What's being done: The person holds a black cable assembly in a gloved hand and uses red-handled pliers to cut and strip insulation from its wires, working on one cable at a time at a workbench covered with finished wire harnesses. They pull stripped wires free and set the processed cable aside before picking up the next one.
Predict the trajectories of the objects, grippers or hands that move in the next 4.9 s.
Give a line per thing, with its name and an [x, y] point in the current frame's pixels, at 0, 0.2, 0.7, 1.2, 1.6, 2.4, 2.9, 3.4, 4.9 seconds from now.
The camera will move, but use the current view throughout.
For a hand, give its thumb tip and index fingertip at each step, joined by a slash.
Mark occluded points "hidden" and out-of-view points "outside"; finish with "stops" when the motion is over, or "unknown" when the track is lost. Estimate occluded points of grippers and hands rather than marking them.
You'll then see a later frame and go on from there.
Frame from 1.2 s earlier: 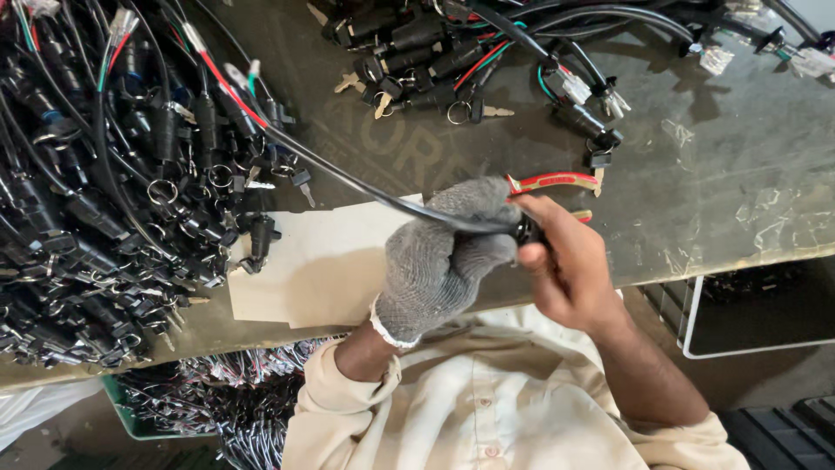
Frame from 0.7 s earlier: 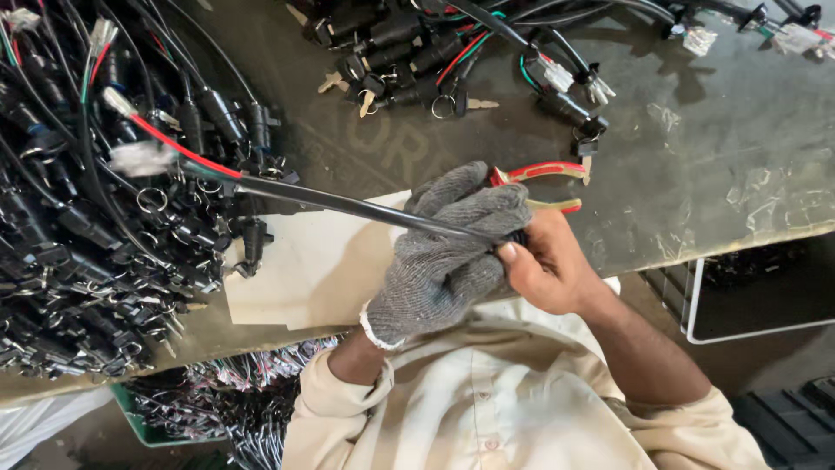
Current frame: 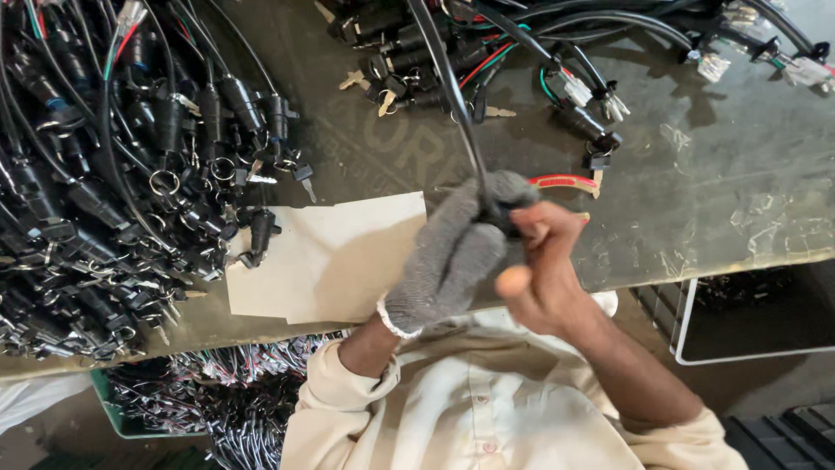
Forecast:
black ignition switch cable assembly: [462, 117] [424, 117] [568, 167] [549, 196] [553, 169] [601, 240] [349, 163] hidden hidden
red and yellow handled pliers: [545, 185] [520, 198] [552, 247] [528, 242] [524, 248] [531, 256] [511, 203] [534, 189] [534, 189]
left hand: [491, 234]/[506, 192] [451, 216]/[459, 181] [476, 270]/[497, 228] [493, 308]/[486, 229] [490, 273]/[469, 206] [491, 323]/[508, 235] [343, 222]/[302, 158] [412, 197]/[371, 131] [466, 252]/[471, 211]
right hand: [504, 261]/[536, 199] [502, 241]/[542, 176] [516, 250]/[517, 211] [490, 240]/[521, 218] [496, 245]/[518, 225] [492, 249]/[516, 232] [482, 231]/[519, 173] [601, 1]/outside [531, 261]/[500, 262]

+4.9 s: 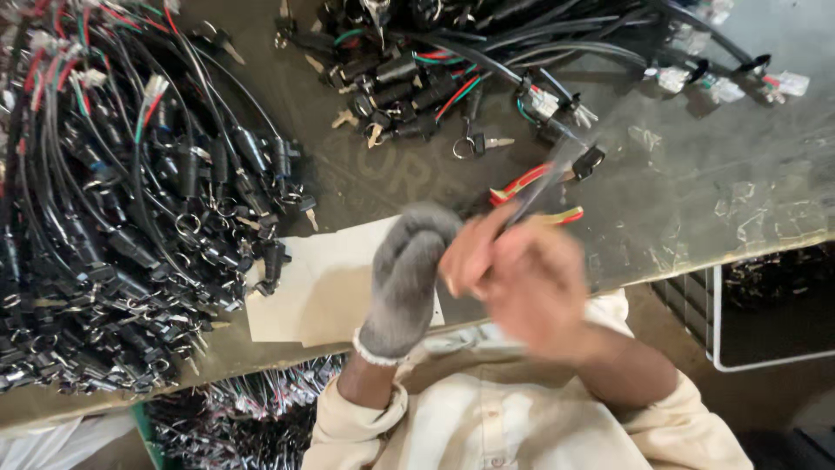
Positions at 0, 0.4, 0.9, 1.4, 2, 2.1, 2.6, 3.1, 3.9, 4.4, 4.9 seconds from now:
red and yellow handled pliers: [519, 202] [519, 202] [519, 202] [519, 202] [519, 202] [519, 202] [519, 202] [519, 202] [508, 209] [552, 230] [518, 244]
black ignition switch cable assembly: [538, 193] [441, 277] [568, 320] [568, 210] [372, 263] [361, 267] [374, 208] [378, 236] [354, 136] [535, 160] [527, 190]
left hand: [458, 265]/[461, 226] [431, 257]/[445, 213] [526, 341]/[538, 334] [467, 283]/[488, 256] [468, 266]/[435, 233] [478, 265]/[451, 236] [480, 261]/[462, 210] [492, 273]/[493, 230] [405, 233]/[414, 197] [470, 287]/[487, 244] [469, 304]/[456, 218]
right hand: [500, 265]/[476, 269] [469, 304]/[471, 289] [580, 331]/[530, 330] [644, 177]/[653, 127] [508, 249]/[492, 208] [502, 253]/[487, 217] [503, 251]/[493, 219] [498, 258]/[469, 241] [468, 274]/[496, 193] [525, 243]/[513, 219] [485, 244]/[509, 223]

